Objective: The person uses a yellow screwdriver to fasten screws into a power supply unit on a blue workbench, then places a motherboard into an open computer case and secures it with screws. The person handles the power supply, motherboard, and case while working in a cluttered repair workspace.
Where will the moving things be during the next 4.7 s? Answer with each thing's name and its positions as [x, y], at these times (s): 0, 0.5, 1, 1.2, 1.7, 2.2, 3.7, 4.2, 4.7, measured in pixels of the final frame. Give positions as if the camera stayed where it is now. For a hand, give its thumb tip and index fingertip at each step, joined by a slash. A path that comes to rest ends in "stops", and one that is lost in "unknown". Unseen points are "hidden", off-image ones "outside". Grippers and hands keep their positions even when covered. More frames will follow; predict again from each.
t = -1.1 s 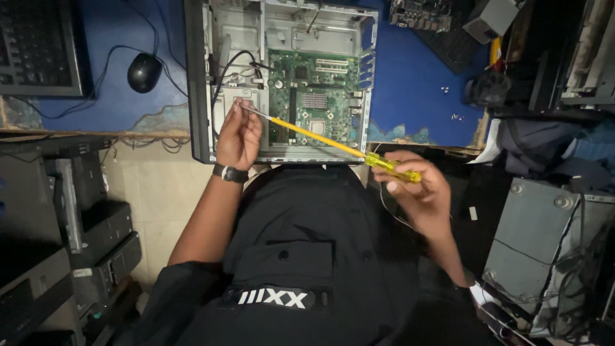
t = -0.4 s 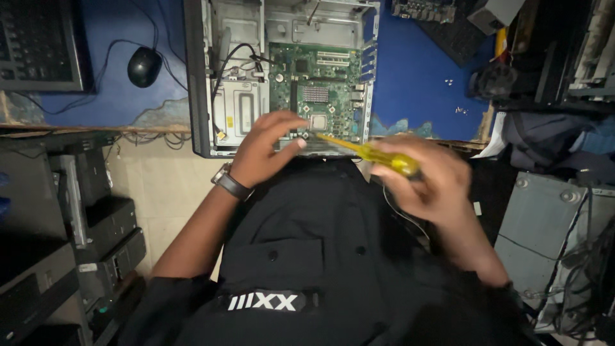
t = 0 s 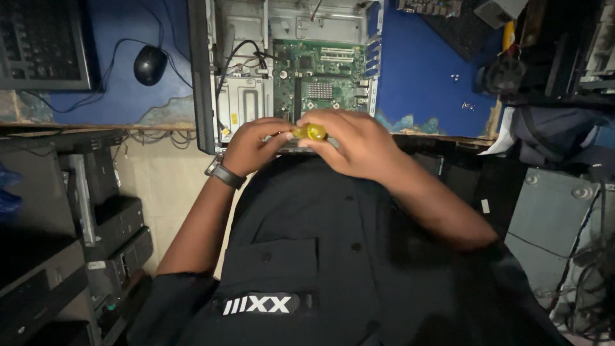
yellow screwdriver: [310, 132] [297, 128] [294, 129] [294, 129] [291, 146] [293, 142] [303, 142] [308, 144] [322, 148]
left hand: [290, 136]/[293, 129] [282, 134]/[286, 127] [281, 134]/[286, 128] [281, 135]/[285, 129] [281, 148]/[284, 133] [292, 142]/[298, 134] [307, 146]/[315, 127] [305, 145]/[312, 134] [312, 152]/[319, 137]
right hand: [303, 147]/[305, 120] [290, 142]/[289, 119] [289, 143]/[287, 120] [287, 144]/[285, 120] [273, 157]/[295, 137] [289, 159]/[312, 139] [301, 155]/[311, 136] [306, 157]/[301, 133] [313, 158]/[316, 138]

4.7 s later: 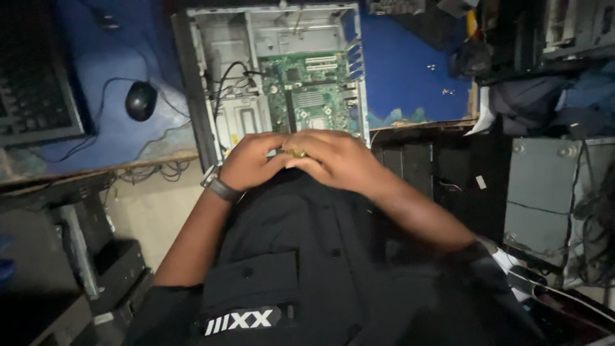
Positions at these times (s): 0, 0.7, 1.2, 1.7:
yellow screwdriver: [298, 153] [362, 146] [412, 41] [393, 40]
left hand: [292, 158]/[296, 142] [345, 131]/[353, 123] [340, 120]/[344, 112] [318, 125]/[321, 118]
right hand: [291, 164]/[290, 145] [377, 161]/[374, 156] [412, 63]/[424, 57] [407, 58]/[408, 54]

